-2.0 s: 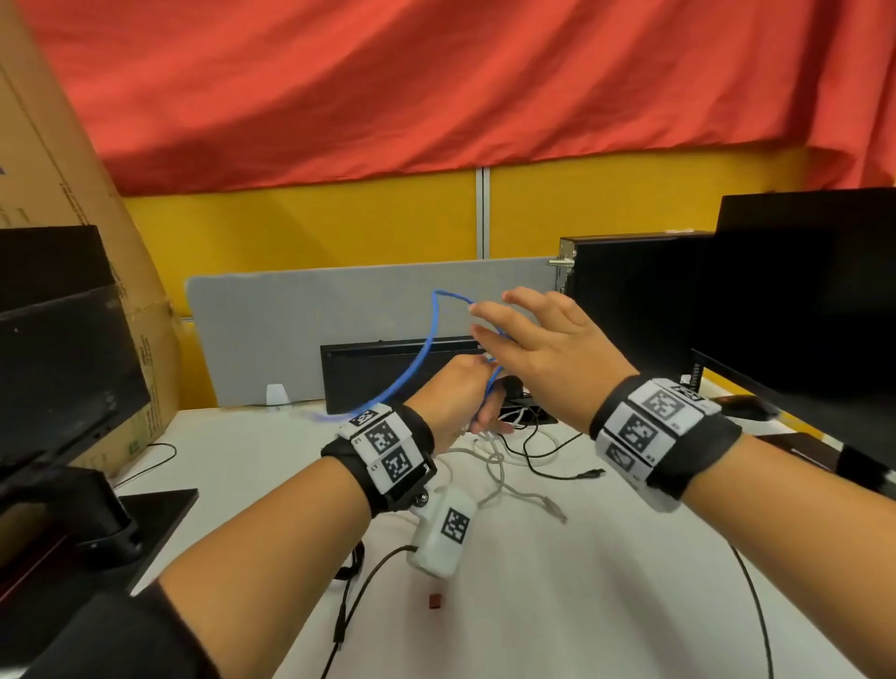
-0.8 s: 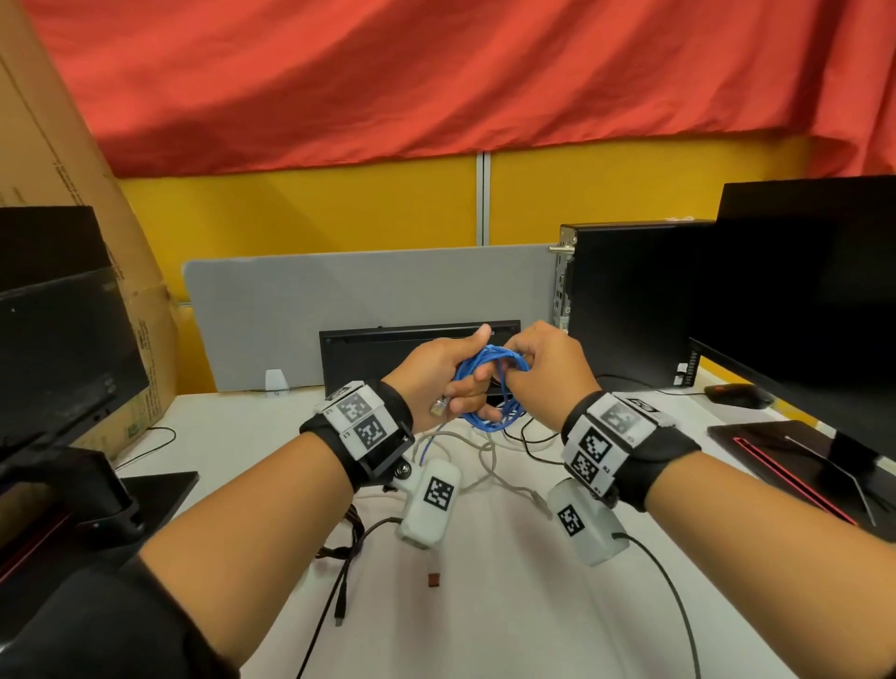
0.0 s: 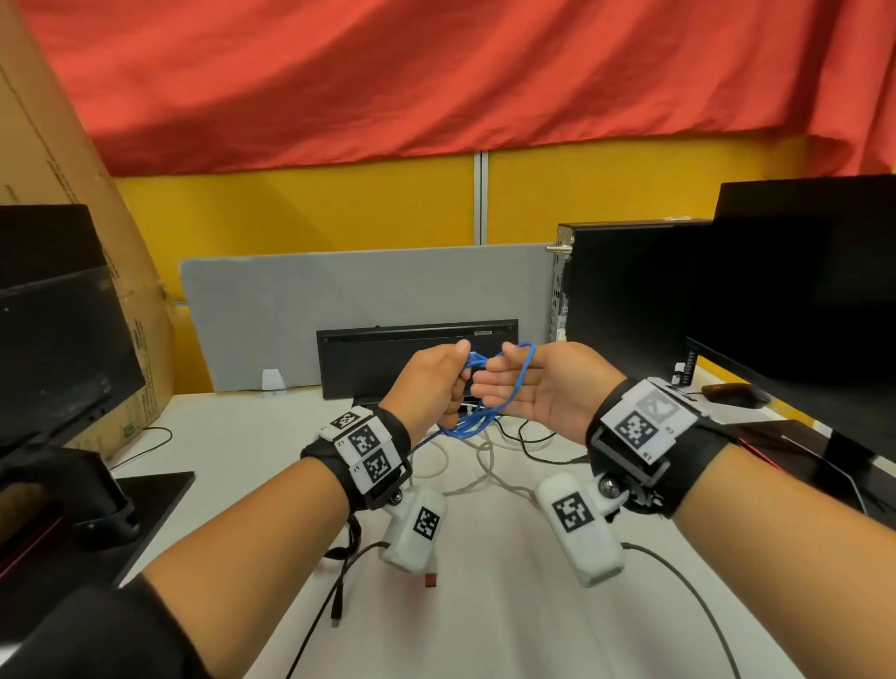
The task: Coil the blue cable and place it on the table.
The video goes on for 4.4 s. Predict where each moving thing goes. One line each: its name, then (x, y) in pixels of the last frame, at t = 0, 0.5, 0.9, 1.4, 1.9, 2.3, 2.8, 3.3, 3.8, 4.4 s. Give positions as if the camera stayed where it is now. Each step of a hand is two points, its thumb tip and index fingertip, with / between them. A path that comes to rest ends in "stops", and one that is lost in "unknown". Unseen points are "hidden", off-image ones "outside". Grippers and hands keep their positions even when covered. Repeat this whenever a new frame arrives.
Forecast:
blue network cable: (480, 393) (465, 387) (465, 370) (456, 371) (489, 353) (496, 358) (492, 361) (499, 372) (489, 358) (504, 380)
left hand: (464, 341)/(463, 376) (450, 337)/(453, 367) (444, 325)/(450, 352) (431, 321)/(440, 349) (452, 309)/(475, 331) (461, 314)/(480, 340) (468, 310)/(481, 341) (479, 323)/(488, 351) (463, 312)/(478, 336) (476, 361)/(487, 374)
right hand: (504, 348)/(482, 372) (506, 348)/(495, 368) (512, 327)/(489, 342) (528, 349)/(520, 360) (505, 350)/(491, 352) (501, 357)/(487, 363) (489, 376)/(487, 376) (516, 393)/(528, 399) (525, 355)/(535, 339) (546, 360)/(546, 353)

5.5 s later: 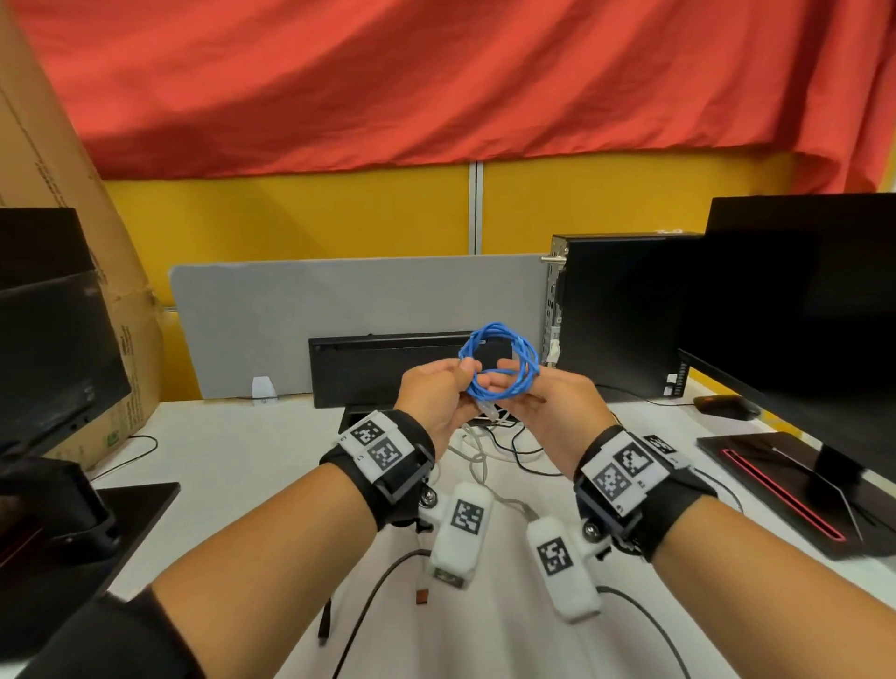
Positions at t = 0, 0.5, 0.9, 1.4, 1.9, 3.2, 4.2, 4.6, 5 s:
blue network cable: (498, 361) (500, 365) (505, 378) (506, 390) (485, 385) (487, 377) (502, 386) (502, 395) (492, 382)
left hand: (468, 366)/(481, 369) (471, 372)/(490, 380) (482, 383)/(499, 388) (485, 367)/(505, 347) (472, 337)/(486, 361) (449, 350)/(473, 356) (472, 363)/(497, 372) (476, 372)/(489, 390) (460, 362)/(471, 371)
right hand: (504, 380)/(495, 366) (509, 369)/(492, 374) (514, 372)/(502, 378) (511, 390)/(497, 380) (494, 396)/(509, 371) (507, 363)/(497, 372) (511, 366)/(500, 349) (505, 394)/(483, 371) (493, 405)/(496, 352)

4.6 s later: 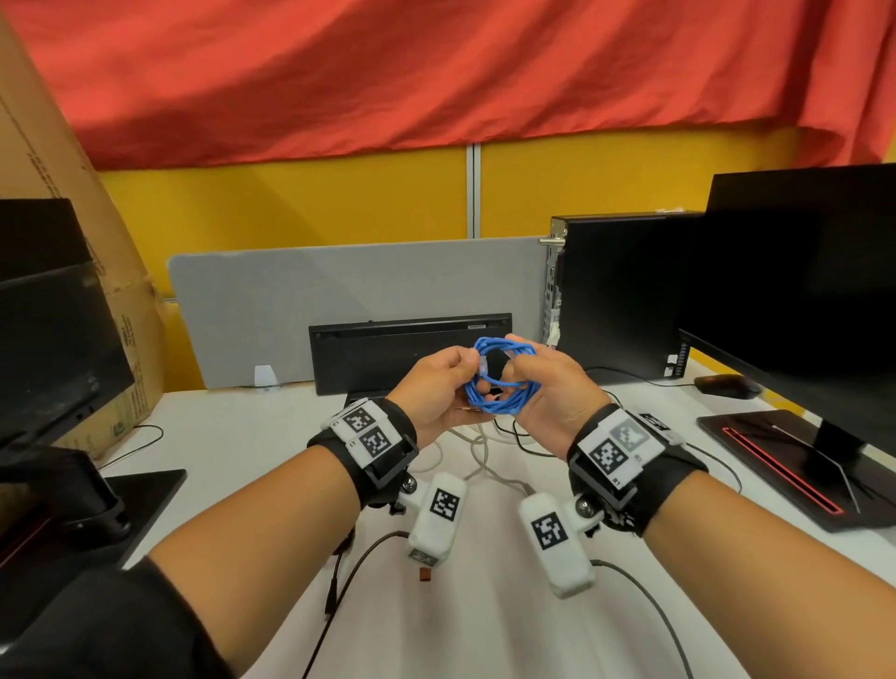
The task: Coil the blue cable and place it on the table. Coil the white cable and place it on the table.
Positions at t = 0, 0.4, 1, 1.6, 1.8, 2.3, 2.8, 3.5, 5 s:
blue network cable: (500, 375) (490, 363) (456, 396) (354, 540) (357, 535) (348, 524) (352, 515) stops
white USB cable: (438, 456) (438, 456) (438, 456) (438, 456) (438, 456) (349, 515) (443, 342) (510, 262) (533, 277)
left hand: (475, 354)/(487, 371) (458, 344)/(469, 353) (437, 383)/(436, 382) (342, 516)/(337, 510) (340, 518)/(334, 514) (346, 486)/(328, 485) (431, 342)/(438, 368) (438, 265)/(441, 283) (453, 254)/(455, 273)
right hand: (504, 375)/(482, 353) (491, 386)/(495, 334) (462, 408)/(466, 408) (429, 471)/(435, 472) (406, 493)/(412, 494) (410, 482)/(417, 486) (488, 312)/(493, 321) (702, 278)/(693, 291) (619, 333)/(607, 325)

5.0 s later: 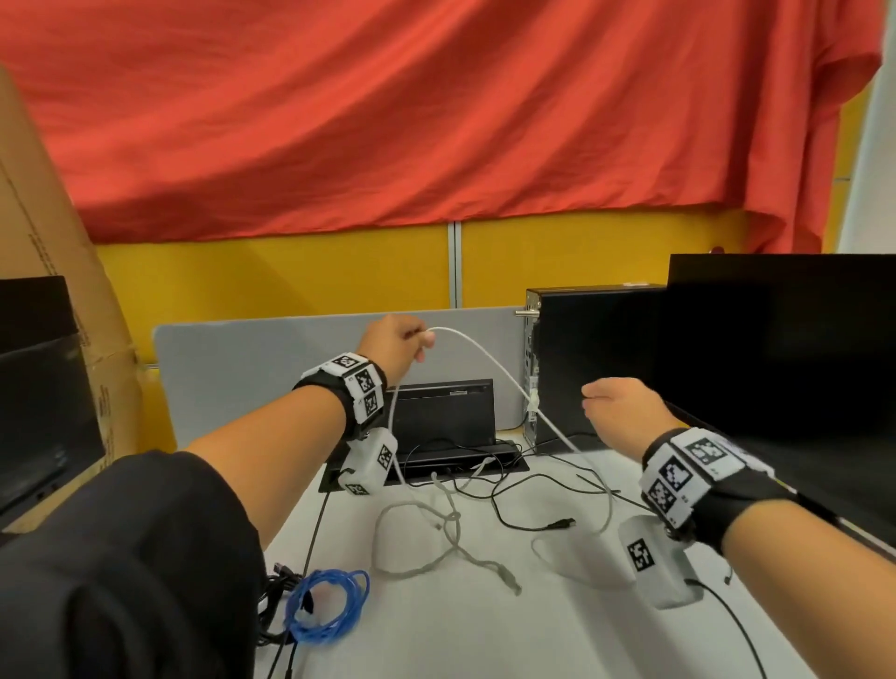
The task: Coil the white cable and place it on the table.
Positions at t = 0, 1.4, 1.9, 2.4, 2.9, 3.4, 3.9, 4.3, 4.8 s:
white USB cable: (497, 364) (450, 512) (467, 579) (446, 561) (420, 572) (457, 570) (412, 546) (426, 551) (449, 547)
left hand: (430, 330)/(432, 348) (447, 469)/(445, 435) (481, 575)/(519, 554) (440, 532)/(476, 526) (430, 534)/(430, 490) (459, 561)/(506, 551) (390, 489)/(403, 467) (432, 509)/(431, 467) (461, 542)/(462, 562)
right hand: (590, 406)/(579, 398) (496, 575)/(507, 614) (490, 518)/(489, 537) (488, 557)/(485, 587) (475, 604)/(478, 640) (491, 509)/(472, 491) (468, 577)/(453, 579) (476, 564)/(474, 574) (494, 540)/(488, 542)

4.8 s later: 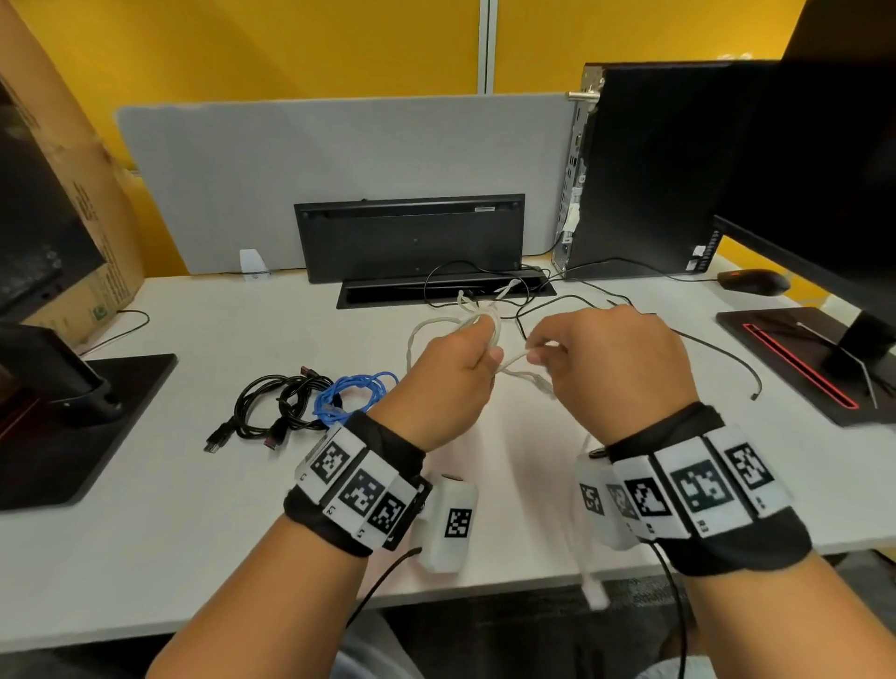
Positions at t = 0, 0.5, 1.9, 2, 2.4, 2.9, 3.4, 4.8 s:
white USB cable: (491, 339) (520, 371) (486, 369) (486, 369) (477, 366) (509, 357) (504, 350) (497, 330)
left hand: (495, 344)/(496, 363) (516, 342)/(518, 383) (466, 317)/(471, 351) (461, 318)/(466, 350) (459, 321)/(456, 352) (476, 296)/(488, 331) (467, 294)/(484, 325) (457, 306)/(469, 316)
right hand: (532, 343)/(525, 345) (530, 304)/(518, 266) (511, 350)/(492, 359) (521, 344)/(497, 356) (546, 347)/(539, 356) (533, 339)/(513, 346) (518, 343)/(506, 354) (543, 339)/(544, 323)

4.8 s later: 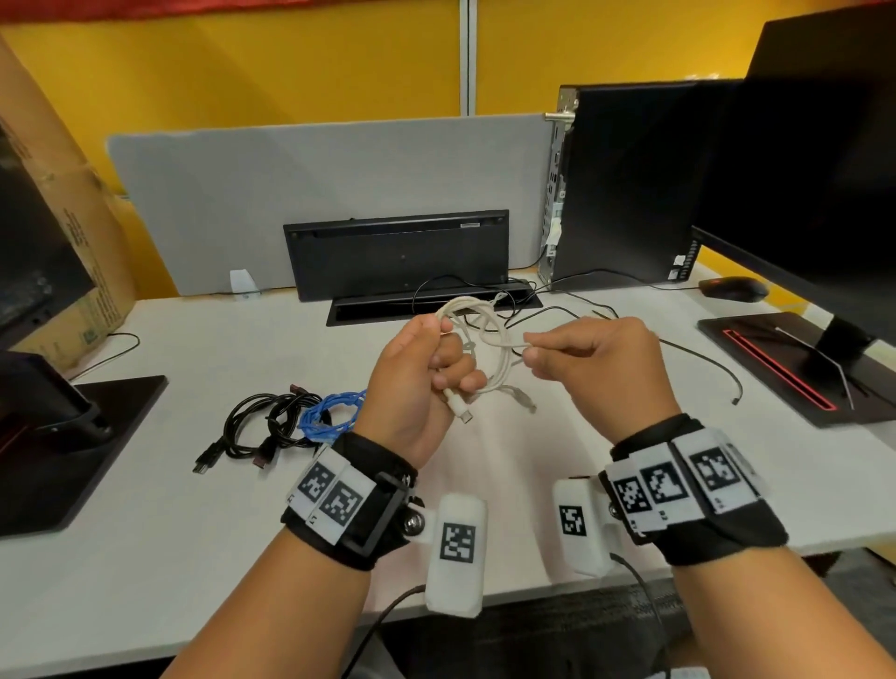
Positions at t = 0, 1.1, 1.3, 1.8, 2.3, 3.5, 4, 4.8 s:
white USB cable: (477, 344) (500, 349) (501, 357) (499, 351) (488, 346) (499, 348) (499, 341) (481, 320)
left hand: (439, 322)/(450, 331) (462, 340)/(479, 350) (463, 357)/(491, 349) (469, 309)/(485, 333) (456, 309)/(467, 331) (462, 307)/(482, 331) (460, 298)/(477, 324) (438, 291)/(460, 307)
right hand: (523, 352)/(523, 336) (519, 345)/(505, 338) (512, 359)/(494, 346) (517, 364)/(504, 349) (514, 335)/(527, 329) (516, 348)/(511, 314) (521, 365)/(511, 340) (507, 375)/(507, 386)

